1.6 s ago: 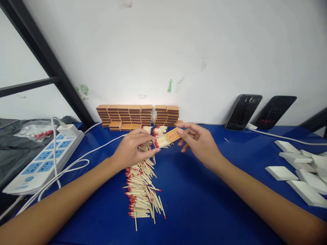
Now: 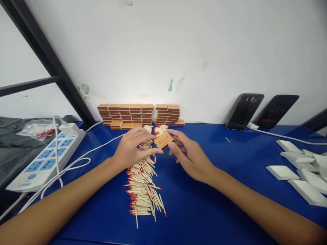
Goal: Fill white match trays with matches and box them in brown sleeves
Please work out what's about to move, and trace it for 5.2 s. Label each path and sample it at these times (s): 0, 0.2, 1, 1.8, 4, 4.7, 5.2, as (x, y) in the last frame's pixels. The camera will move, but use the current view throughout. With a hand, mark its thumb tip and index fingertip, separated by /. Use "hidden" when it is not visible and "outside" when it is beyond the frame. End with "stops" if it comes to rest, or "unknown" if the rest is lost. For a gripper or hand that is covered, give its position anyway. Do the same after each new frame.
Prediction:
brown matchbox sleeve: (163, 140) (161, 143) (128, 122) (127, 123) stops
white match tray: (283, 173) (283, 173) (283, 173) (283, 173) (284, 172) (158, 151) (151, 151)
left hand: (163, 153)/(159, 139) (163, 160)/(157, 141) (127, 125)/(124, 122) (125, 124)/(124, 122) (149, 140)/(146, 139) (156, 146)/(162, 137) (154, 146)/(155, 146)
right hand: (169, 146)/(165, 131) (167, 151)/(161, 132) (175, 139)/(173, 128) (175, 139)/(173, 130) (270, 173)/(280, 166) (165, 158)/(152, 134) (161, 151)/(155, 144)

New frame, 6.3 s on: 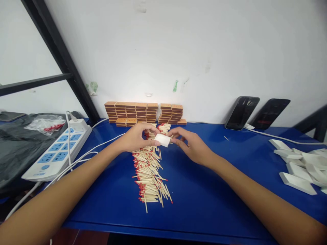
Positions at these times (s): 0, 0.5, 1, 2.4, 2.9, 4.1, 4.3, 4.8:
white match tray: (162, 140) (158, 134) (164, 139) (159, 133) (157, 131) (167, 141) (165, 139) (159, 134)
left hand: (161, 143)/(161, 135) (158, 141)/(154, 131) (164, 148)/(161, 136) (159, 141)/(155, 130) (159, 138)/(154, 127) (167, 149)/(165, 137) (164, 145)/(162, 135) (160, 140)/(156, 130)
right hand: (173, 139)/(169, 137) (172, 143)/(172, 145) (174, 140)/(173, 142) (174, 139)/(175, 142) (170, 143)/(170, 143) (171, 141)/(170, 143) (171, 140)/(170, 142) (169, 147)/(169, 147)

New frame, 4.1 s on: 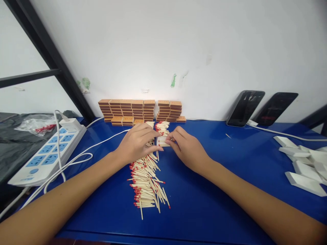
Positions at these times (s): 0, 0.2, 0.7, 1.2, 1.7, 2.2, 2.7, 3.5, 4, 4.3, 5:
white match tray: (163, 141) (161, 138) (155, 133) (156, 132) (155, 133) (156, 133) (161, 139) (158, 133) stops
few red-tipped matches: hidden hidden (161, 147) (162, 146) (167, 147) (166, 148) (165, 139) hidden hidden hidden hidden
left hand: (164, 150)/(161, 136) (161, 145)/(158, 134) (156, 139)/(152, 129) (156, 139)/(151, 129) (156, 140)/(152, 129) (157, 140)/(153, 129) (162, 148)/(158, 134) (158, 141)/(153, 130) stops
right hand: (168, 141)/(168, 143) (169, 139)/(167, 141) (167, 146)/(167, 147) (168, 143)/(167, 145) (173, 144)/(175, 147) (169, 148)/(171, 148) (171, 140)/(172, 141) (160, 157)/(164, 154) (165, 147)/(166, 149) (165, 144)/(165, 145) (172, 139)/(173, 142)

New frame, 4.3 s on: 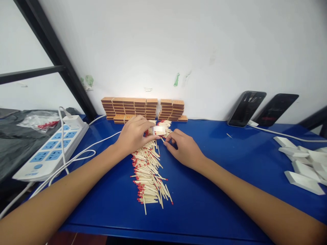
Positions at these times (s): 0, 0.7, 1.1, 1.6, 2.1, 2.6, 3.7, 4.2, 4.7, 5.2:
white match tray: (159, 130) (159, 132) (167, 140) (160, 130) (160, 131) (160, 131) (164, 136) (165, 135) (160, 132) (160, 132)
left hand: (160, 138)/(155, 126) (160, 140)/(155, 128) (167, 149)/(165, 136) (161, 137)/(155, 127) (161, 138)/(156, 128) (161, 138)/(156, 128) (165, 144)/(161, 131) (165, 142)/(160, 131) (161, 138)/(156, 128) (161, 138)/(156, 128)
right hand: (167, 142)/(167, 144) (174, 138)/(175, 140) (171, 140)/(171, 141) (174, 139)/(172, 139) (176, 140)/(176, 142) (175, 142)/(175, 142) (176, 133)/(176, 135) (176, 136)/(174, 137) (171, 141)/(171, 142) (172, 143)/(172, 144)

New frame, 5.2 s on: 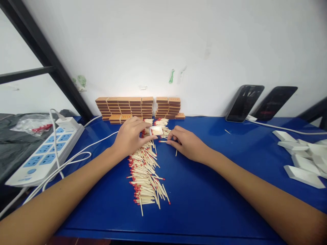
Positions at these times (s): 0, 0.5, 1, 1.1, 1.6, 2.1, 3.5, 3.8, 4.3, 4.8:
white match tray: (156, 131) (157, 133) (163, 139) (162, 136) (157, 131) (159, 135) (157, 130) (156, 131) (156, 131) (164, 140)
red-tipped match: (176, 152) (176, 152) (176, 152) (176, 152) (176, 152) (176, 152) (176, 152) (174, 150) (173, 142) (166, 138)
left hand: (157, 138)/(152, 127) (159, 140)/(153, 129) (164, 148)/(161, 134) (162, 145)/(159, 132) (157, 138)/(152, 127) (159, 143)/(155, 130) (157, 138)/(152, 127) (157, 138)/(152, 128) (157, 138)/(152, 128) (164, 148)/(161, 136)
right hand: (169, 142)/(169, 143) (172, 134)/(173, 136) (170, 137)/(169, 138) (170, 136)/(169, 137) (170, 139)/(171, 140) (172, 136)/(172, 137) (175, 141)/(179, 143) (176, 151)/(181, 152) (177, 141)/(179, 143) (170, 141)/(171, 142)

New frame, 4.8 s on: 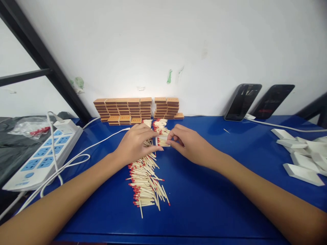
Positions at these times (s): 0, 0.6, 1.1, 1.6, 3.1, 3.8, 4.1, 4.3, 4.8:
white match tray: (163, 140) (157, 130) (156, 130) (156, 133) (156, 132) (155, 132) (155, 132) (155, 133) (162, 139)
left hand: (163, 149)/(160, 137) (158, 140)/(152, 128) (156, 138)/(150, 127) (157, 141)/(152, 130) (157, 139)/(151, 129) (156, 138)/(150, 128) (157, 139)/(151, 128) (157, 140)/(152, 129) (163, 146)/(158, 134)
right hand: (169, 142)/(170, 143) (172, 135)/(172, 135) (171, 137)/(172, 138) (171, 137)/(173, 139) (171, 140)/(170, 141) (171, 139)/(171, 141) (170, 141)/(170, 143) (172, 138)/(172, 140) (168, 139)/(167, 139)

